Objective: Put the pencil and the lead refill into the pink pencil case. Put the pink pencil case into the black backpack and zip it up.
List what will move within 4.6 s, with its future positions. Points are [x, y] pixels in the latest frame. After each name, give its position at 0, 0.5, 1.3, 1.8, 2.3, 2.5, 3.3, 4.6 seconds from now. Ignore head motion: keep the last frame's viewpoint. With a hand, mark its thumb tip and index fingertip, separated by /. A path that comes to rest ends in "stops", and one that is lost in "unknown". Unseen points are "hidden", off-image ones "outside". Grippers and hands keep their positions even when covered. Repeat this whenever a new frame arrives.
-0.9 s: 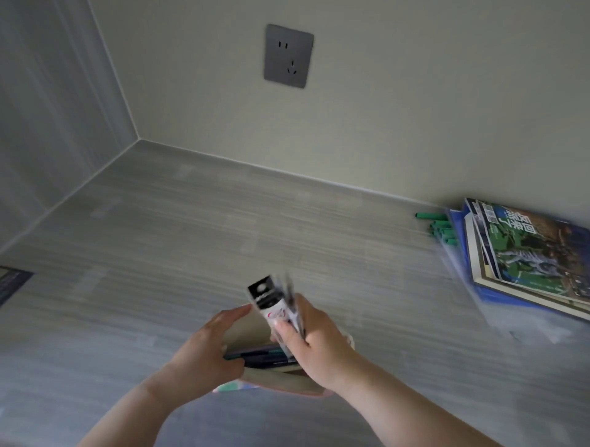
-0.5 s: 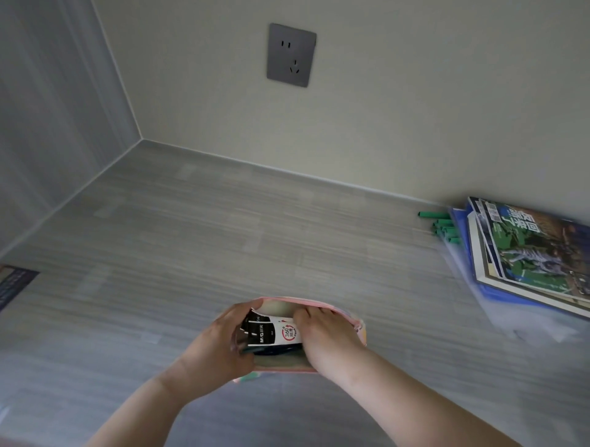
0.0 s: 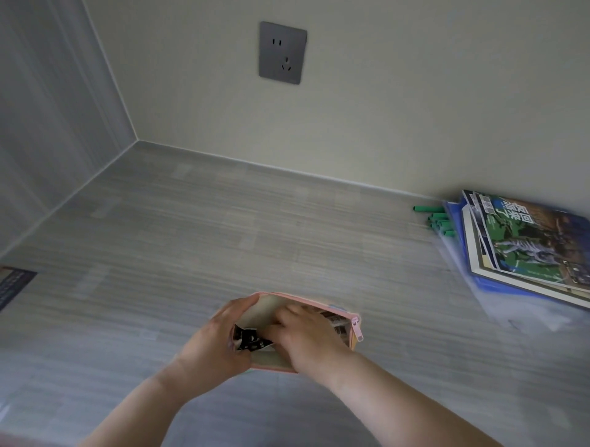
black and white lead refill packs: [281, 335] [298, 331] [268, 341] hidden hidden hidden hidden hidden
pink floral pencil case: [293, 335] [304, 333] [273, 339] [328, 344] [325, 336] [311, 335] [542, 408] outside
left hand: [249, 343]/[259, 288] [271, 326]/[277, 314] [343, 361]/[329, 374] [284, 326]/[275, 337] [259, 315]/[258, 318] [271, 336]/[268, 313] [484, 303]/[527, 361] outside
right hand: [267, 334]/[254, 323] [367, 309]/[355, 280] [331, 334]/[326, 328] [383, 342]/[384, 342] [364, 358]/[370, 309] [352, 333]/[344, 315] [523, 400]/[554, 421] outside

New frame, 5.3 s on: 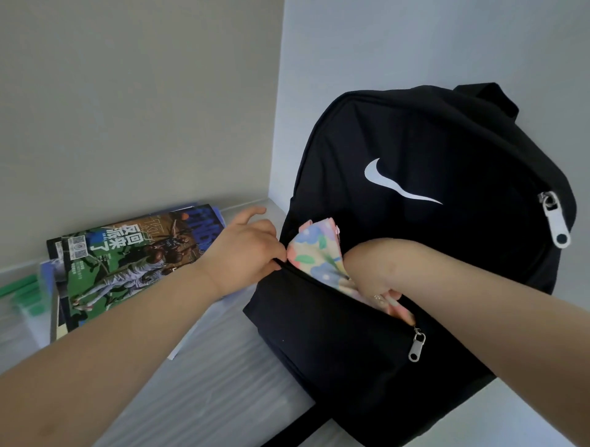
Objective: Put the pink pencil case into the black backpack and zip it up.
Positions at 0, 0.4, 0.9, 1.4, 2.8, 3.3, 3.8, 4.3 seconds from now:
pink floral pencil case: [334, 272] [329, 267] [307, 284] hidden hidden hidden hidden hidden
black backpack with white logo: [419, 258] [413, 256] [412, 260] [416, 264] [425, 290] [428, 289] [438, 297] [427, 293]
left hand: [268, 275]/[277, 265] [265, 268]/[285, 238] [283, 270]/[287, 271] [305, 264]/[307, 260] [431, 336]/[407, 307] [407, 315]/[398, 325] [408, 322]/[395, 330] [382, 301]/[375, 305]
right hand: [373, 299]/[378, 298] [308, 268]/[303, 267] [314, 291]/[307, 292] [302, 285]/[331, 299] [434, 349]/[438, 344] [472, 361]/[479, 362] [402, 328]/[412, 352] [418, 340]/[436, 356]

